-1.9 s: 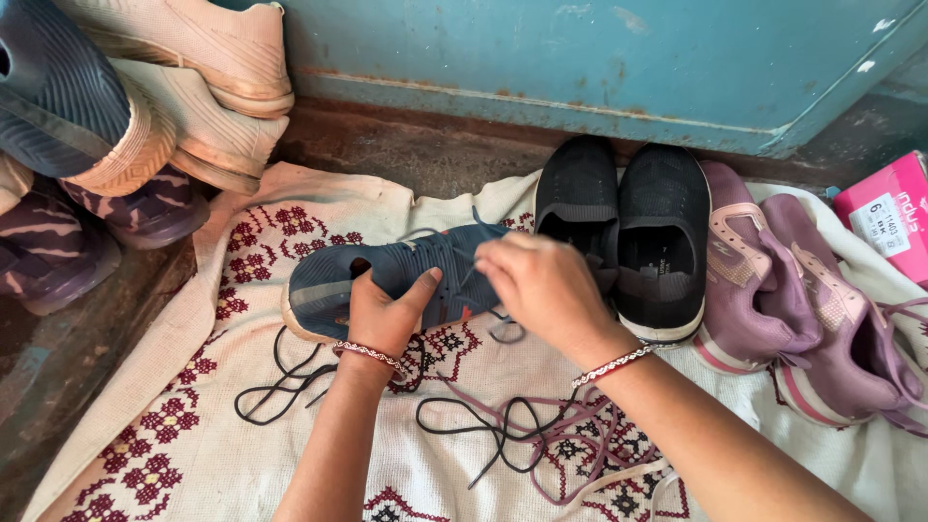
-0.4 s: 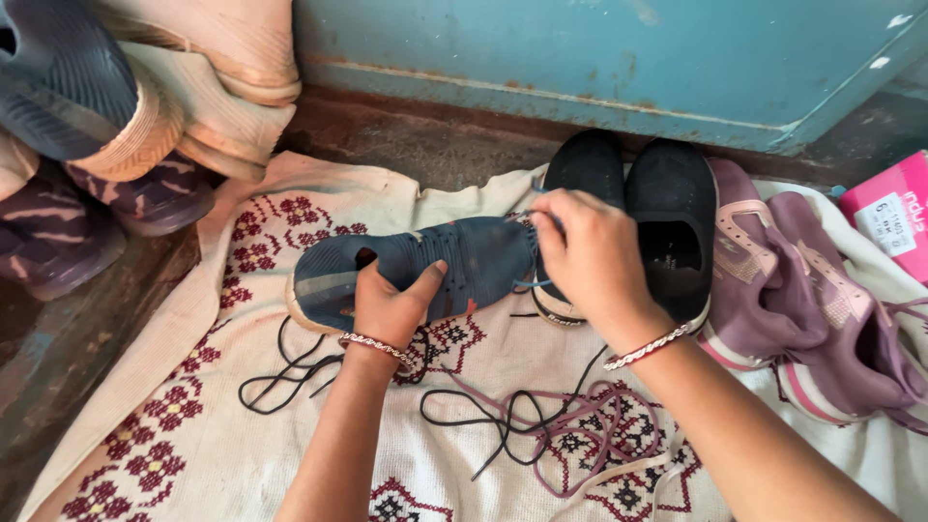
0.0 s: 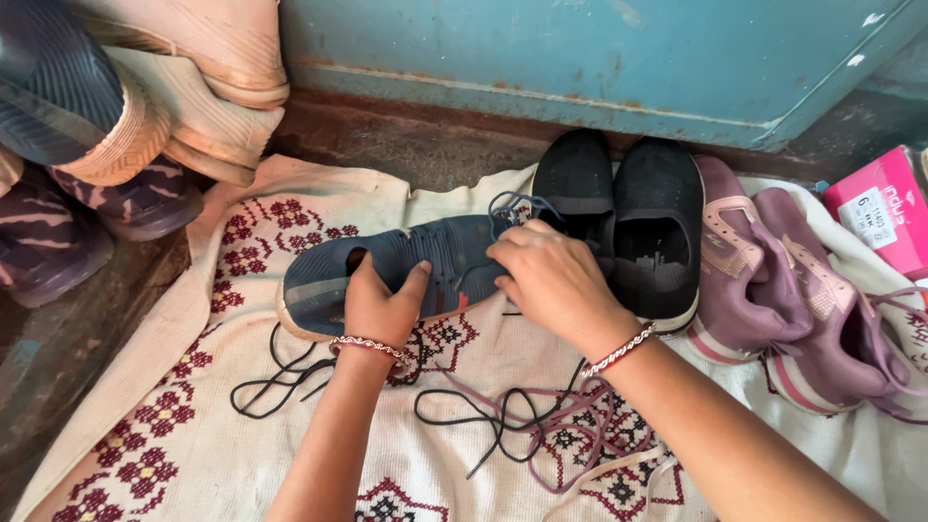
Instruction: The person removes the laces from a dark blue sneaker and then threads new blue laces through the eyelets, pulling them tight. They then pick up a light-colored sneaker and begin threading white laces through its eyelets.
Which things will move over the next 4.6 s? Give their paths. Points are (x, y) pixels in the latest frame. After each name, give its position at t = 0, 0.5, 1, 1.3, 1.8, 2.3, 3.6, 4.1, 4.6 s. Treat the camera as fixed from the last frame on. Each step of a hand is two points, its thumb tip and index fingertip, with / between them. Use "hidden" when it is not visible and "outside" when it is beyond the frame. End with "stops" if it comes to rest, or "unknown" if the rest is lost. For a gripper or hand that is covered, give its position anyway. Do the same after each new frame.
dark blue sneaker: (403, 273) (411, 268) (426, 228) (473, 212) (485, 204) (479, 214) stops
blue shoelace: (513, 215) (548, 224) (635, 169) (626, 213) (567, 239) (531, 256) (508, 288) (417, 431) (417, 431)
left hand: (423, 266)/(408, 253) (359, 263)/(350, 196) (363, 223)/(362, 227) (428, 214)/(417, 203) (535, 306)/(518, 244) (515, 295)/(510, 299) (447, 312)/(457, 310) (341, 250)/(310, 189) unknown
right hand: (499, 283)/(493, 251) (552, 194)/(558, 179) (675, 92)/(649, 96) (632, 136)/(600, 152) (551, 186)/(540, 180) (530, 231)/(531, 221) (520, 284)/(506, 268) (459, 305)/(445, 250) (463, 288)/(455, 228)

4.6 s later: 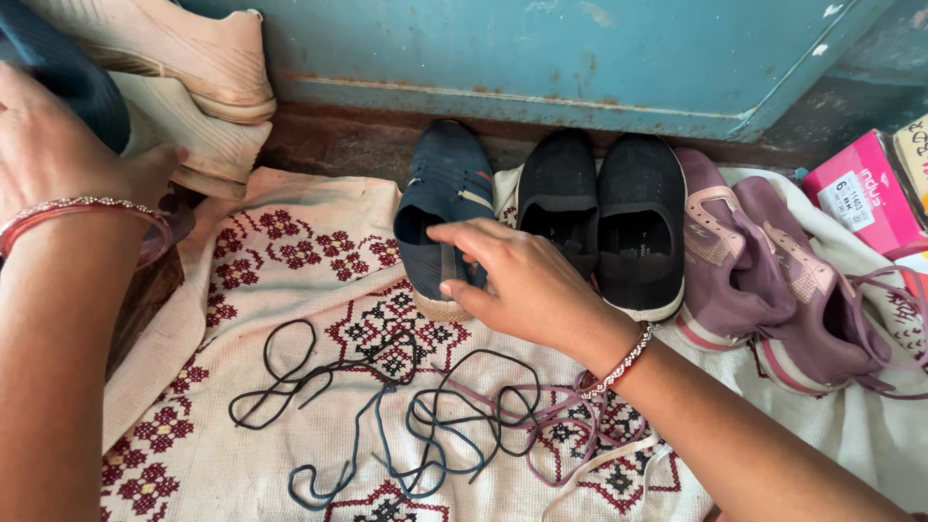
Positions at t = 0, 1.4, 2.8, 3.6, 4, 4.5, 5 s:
right hand: (444, 289)/(434, 230) (513, 229)/(511, 183) (522, 225)/(523, 207) (508, 221)/(503, 198) (509, 216)/(503, 202) (501, 227)/(506, 206) (508, 217)/(510, 201)

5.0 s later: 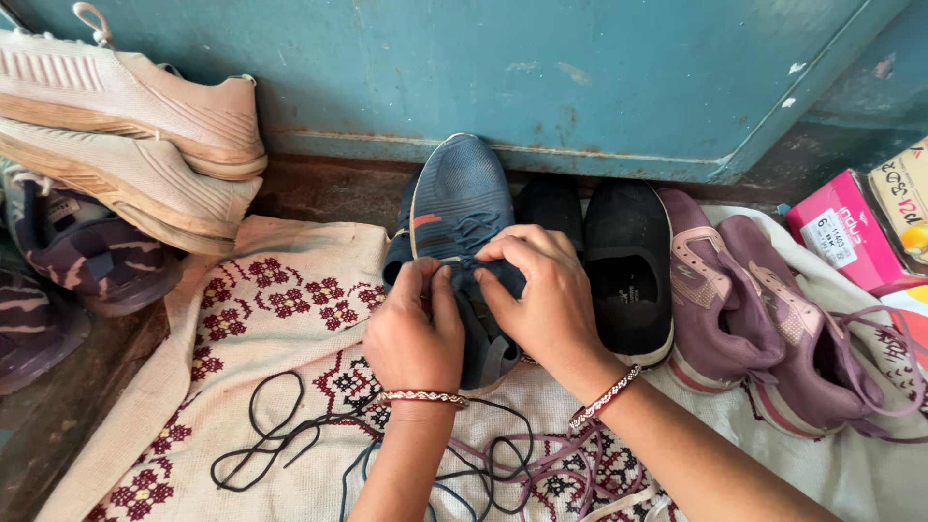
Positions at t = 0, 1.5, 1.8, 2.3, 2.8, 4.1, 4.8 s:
blue shoelace: (464, 252) (474, 239) (458, 245) (458, 246) (471, 244) (497, 248) (494, 241)
left hand: (445, 273)/(440, 272) (432, 260)/(443, 247) (467, 280)/(462, 250) (457, 261)/(457, 258) (437, 259)/(452, 254) (335, 243)/(339, 248) (459, 293)/(462, 275)
right hand: (486, 274)/(487, 258) (530, 210)/(509, 206) (495, 249)/(481, 220) (487, 285)/(482, 262) (478, 282)/(491, 270) (573, 196)/(572, 191) (571, 219)/(562, 208)

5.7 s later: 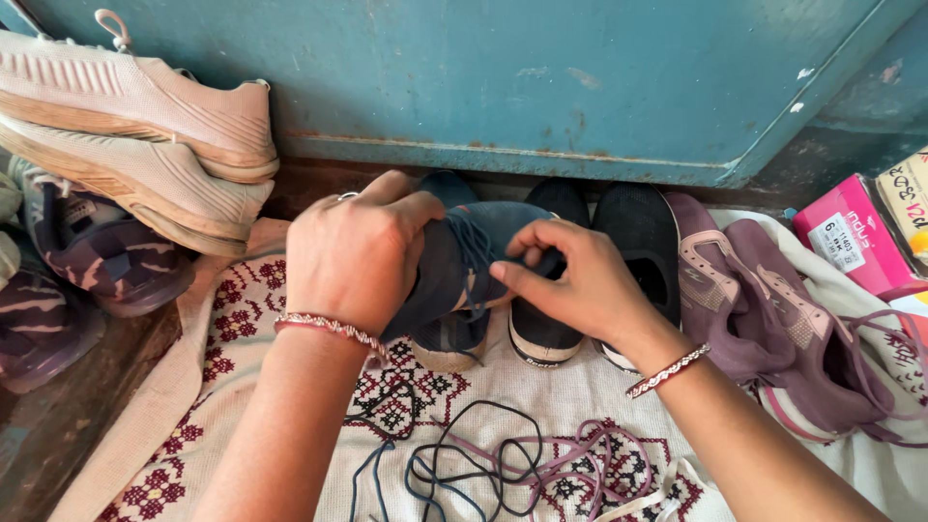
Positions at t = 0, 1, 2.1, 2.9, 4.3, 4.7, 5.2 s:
dark blue sneaker: (457, 261) (487, 250) (454, 296) (464, 298) (469, 293) (455, 295) (468, 294)
blue shoelace: (473, 249) (500, 247) (458, 290) (469, 284) (480, 272) (450, 278) (478, 274)
left hand: (421, 218)/(437, 211) (469, 247)/(473, 249) (430, 263)/(446, 281) (432, 263)/(449, 273) (426, 262)/(445, 268) (425, 264)/(443, 275) (424, 264)/(443, 275)
right hand: (502, 274)/(519, 255) (551, 230)/(566, 200) (466, 304)/(467, 288) (481, 262)/(475, 267) (542, 223)/(543, 223) (454, 303)/(456, 285) (548, 203)/(547, 204)

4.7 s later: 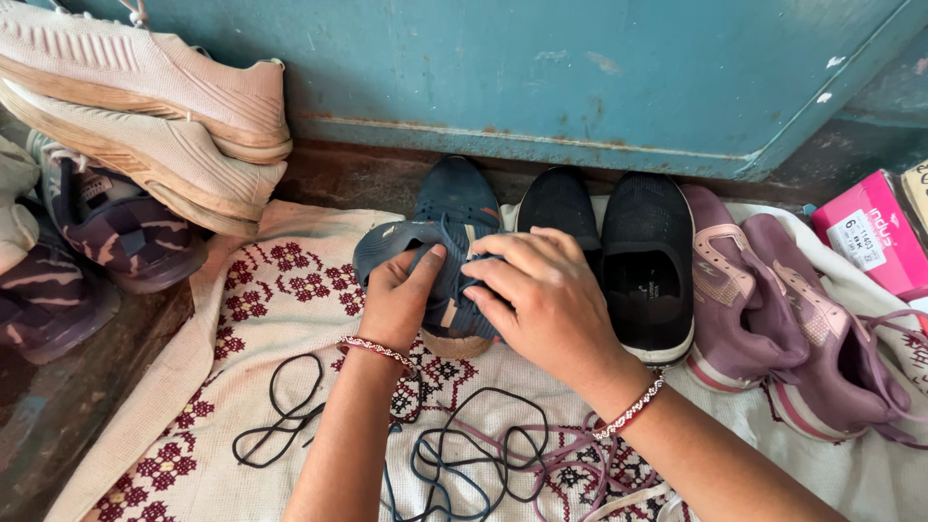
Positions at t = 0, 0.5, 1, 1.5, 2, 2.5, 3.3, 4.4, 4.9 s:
blue shoelace: (464, 267) (492, 264) (481, 263) (554, 236) (474, 259) (489, 259) (472, 250) (489, 257) (489, 264)
left hand: (438, 253)/(455, 264) (437, 252)/(455, 264) (443, 259)/(452, 267) (450, 250)/(456, 279) (400, 244)/(429, 257) (413, 261)/(440, 271) (442, 261)/(448, 262) (444, 258)/(451, 260) (451, 259)/(459, 264)
right hand: (467, 291)/(470, 273) (566, 193)/(566, 194) (474, 278)/(483, 273) (480, 299)/(495, 299) (504, 280)/(500, 278) (528, 222)/(494, 234) (485, 268)/(491, 252) (517, 237)/(504, 253) (505, 250)/(499, 276)

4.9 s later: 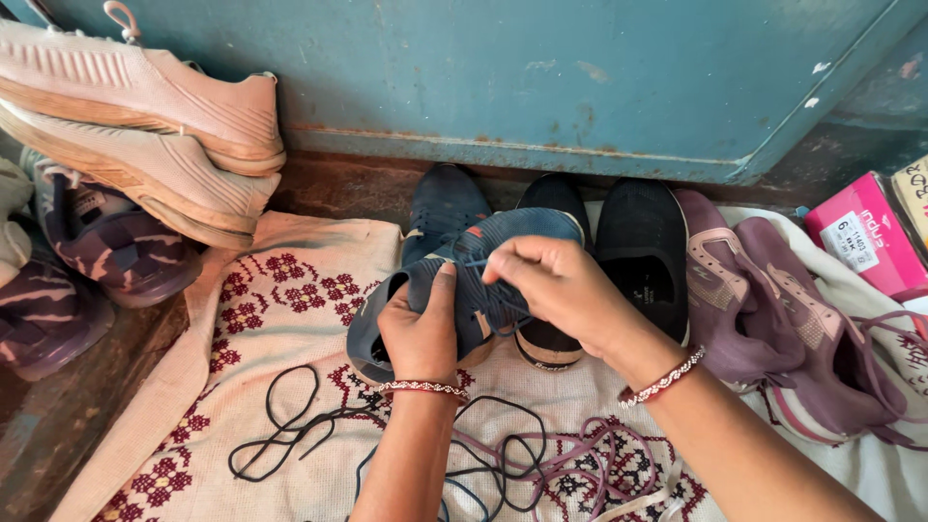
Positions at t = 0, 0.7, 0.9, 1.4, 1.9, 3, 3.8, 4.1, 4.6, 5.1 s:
blue shoelace: (481, 273) (483, 271) (464, 261) (475, 266) (481, 264) (487, 280) (483, 279) (486, 283) (487, 288) (557, 296)
right hand: (497, 259)/(492, 285) (509, 249)/(510, 224) (476, 280)/(473, 262) (500, 252)/(498, 253) (521, 246)/(520, 247) (518, 281)/(515, 283) (480, 291)/(479, 264) (480, 303)/(483, 271) (488, 291)/(490, 286) (577, 198)/(588, 160)

